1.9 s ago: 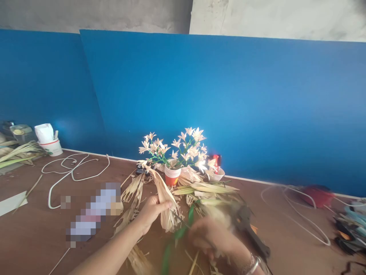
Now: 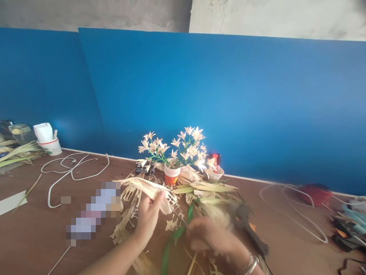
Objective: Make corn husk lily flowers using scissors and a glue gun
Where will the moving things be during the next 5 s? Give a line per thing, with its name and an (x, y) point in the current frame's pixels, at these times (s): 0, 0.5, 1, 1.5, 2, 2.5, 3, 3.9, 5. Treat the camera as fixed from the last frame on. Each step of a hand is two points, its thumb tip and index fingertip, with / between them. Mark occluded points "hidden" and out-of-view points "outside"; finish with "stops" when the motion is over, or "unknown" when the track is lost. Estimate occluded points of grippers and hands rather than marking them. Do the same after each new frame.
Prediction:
large dried corn husk: (150, 189) (150, 190) (148, 197) (147, 197) (146, 196) (148, 192) (154, 191) (172, 192) (161, 181)
scissors: (186, 224) (186, 222) hidden hidden hidden (189, 217) (192, 212) (199, 205) (183, 216)
left hand: (163, 192)/(164, 197) (170, 196)/(168, 194) (168, 196)/(166, 191) (167, 197)/(167, 191) (166, 195)/(165, 189) (169, 195)/(168, 192) (177, 205)/(176, 205) (180, 206)/(182, 210) (170, 197)/(172, 198)
right hand: (191, 248)/(188, 239) (190, 239)/(188, 237) (201, 238)/(210, 244) (209, 254)/(210, 259) (205, 248)/(213, 255) (188, 233)/(188, 234) (186, 226)/(189, 220) (187, 212)/(192, 210) (177, 230)/(181, 233)

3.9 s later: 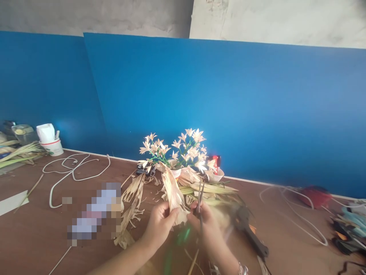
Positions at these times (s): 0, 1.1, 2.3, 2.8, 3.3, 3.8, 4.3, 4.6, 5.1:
large dried corn husk: (173, 192) (162, 182) (160, 182) (159, 183) (164, 182) (164, 182) (168, 183) (171, 183) (174, 185)
scissors: (200, 206) (183, 217) (183, 217) (183, 218) (185, 220) (184, 219) (185, 221) stops
left hand: (180, 207)/(182, 211) (171, 198)/(173, 199) (171, 197)/(169, 191) (172, 198)/(169, 193) (172, 198)/(171, 200) (172, 198)/(171, 201) (172, 201)/(171, 206) (171, 202)/(167, 209) (172, 200)/(172, 210)
right hand: (187, 213)/(192, 211) (177, 230)/(182, 234) (177, 236)/(183, 236) (177, 232)/(183, 235) (184, 232)/(185, 238) (182, 232)/(186, 241) (187, 233)/(192, 243) (188, 235)/(192, 243) (190, 236)/(197, 245)

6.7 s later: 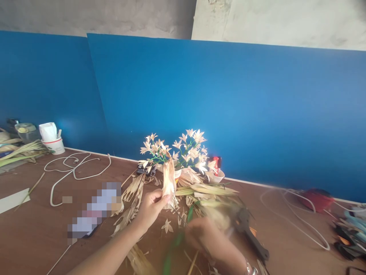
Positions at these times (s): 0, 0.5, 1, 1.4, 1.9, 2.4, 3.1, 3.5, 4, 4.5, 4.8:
large dried corn husk: (169, 181) (165, 181) (166, 182) (163, 182) (160, 182) (160, 184) (169, 182) (170, 182) (174, 185) (175, 187) (175, 188)
right hand: (188, 240)/(192, 246) (187, 237)/(188, 242) (189, 240)/(187, 243) (188, 237)/(186, 242) (185, 235)/(187, 242) (185, 236)/(186, 242) (187, 237)/(187, 239) (188, 239)/(190, 241) (187, 240)/(190, 243) (187, 238)/(195, 246) (186, 235)/(192, 246)

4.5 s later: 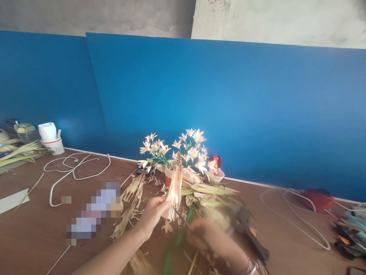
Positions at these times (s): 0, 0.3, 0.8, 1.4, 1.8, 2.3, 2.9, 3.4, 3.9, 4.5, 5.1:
large dried corn husk: (175, 187) (175, 188) (158, 185) (157, 183) (162, 187) (163, 190) (163, 192) (162, 192) (153, 184) (167, 183) (161, 191)
scissors: (186, 222) (187, 222) (187, 220) (188, 220) (186, 222) (184, 223) (183, 224) (183, 224) (185, 219) (186, 215) hidden
left hand: (172, 202)/(170, 210) (173, 201)/(174, 209) (170, 197)/(169, 192) (168, 196)/(167, 193) (172, 199)/(171, 195) (174, 204)/(173, 200) (175, 205)/(173, 202) (175, 205)/(174, 202) (166, 197)/(166, 192) (174, 199)/(170, 193) (176, 202)/(172, 197)
right hand: (187, 238)/(194, 247) (186, 235)/(192, 246) (186, 235)/(192, 244) (187, 232)/(190, 242) (185, 232)/(188, 242) (183, 233)/(182, 238) (186, 236)/(182, 240) (186, 234)/(184, 242) (192, 237)/(192, 231) (194, 238)/(193, 223) (175, 213)/(180, 220)

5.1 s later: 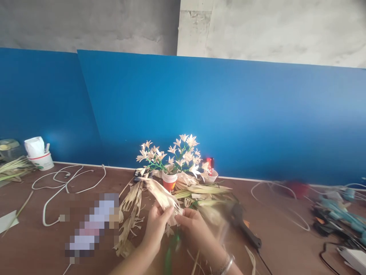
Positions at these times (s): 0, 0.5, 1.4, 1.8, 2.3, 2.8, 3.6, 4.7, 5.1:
large dried corn husk: (161, 196) (140, 193) (140, 205) stops
scissors: hidden hidden hidden hidden (193, 212) (182, 210) (176, 211) (180, 214) (181, 213)
small corn husk cutout: (178, 213) (177, 212) (175, 211) (168, 205) stops
left hand: (175, 205)/(171, 201) (157, 196)/(154, 196) (178, 208)/(178, 213) (171, 204)/(170, 210) (169, 205)/(169, 210) (171, 206)/(168, 207) stops
right hand: (175, 216)/(180, 222) (179, 211)/(181, 218) (175, 213)/(178, 222) (190, 229)/(190, 225) (204, 229)/(196, 225) (185, 228)/(185, 223) (178, 228)/(177, 221) (181, 227)/(181, 221) (182, 225)/(182, 221)

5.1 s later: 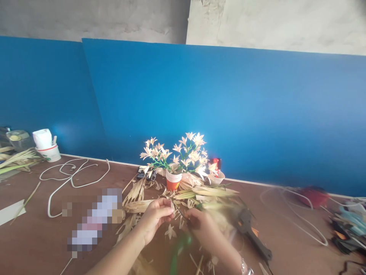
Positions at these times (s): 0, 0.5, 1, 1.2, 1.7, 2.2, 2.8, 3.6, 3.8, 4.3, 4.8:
scissors: (184, 215) (188, 212) (180, 212) (180, 213) (179, 212) (179, 212) (192, 216) hidden hidden hidden hidden
small corn husk cutout: (173, 205) (171, 201) (173, 203) (172, 203) (172, 202) (173, 203) (172, 203) (181, 213) (181, 215) stops
left hand: (175, 210)/(172, 206) (175, 206)/(173, 204) (176, 207)/(173, 206) (176, 207)/(174, 206) (175, 207)/(174, 207) (175, 208)/(173, 207) (175, 206)/(173, 206) (182, 216)/(182, 216) (179, 220)/(182, 223) (180, 221)/(185, 223) (180, 221)/(182, 225)
right hand: (185, 228)/(184, 223) (184, 220)/(184, 215) (181, 229)/(177, 220) (181, 228)/(176, 220) (181, 227)/(176, 221) (180, 226)/(176, 220) (196, 227)/(192, 219) (187, 218)/(182, 223) (189, 219)/(185, 224) (192, 221)/(189, 227) (190, 222)/(186, 228)

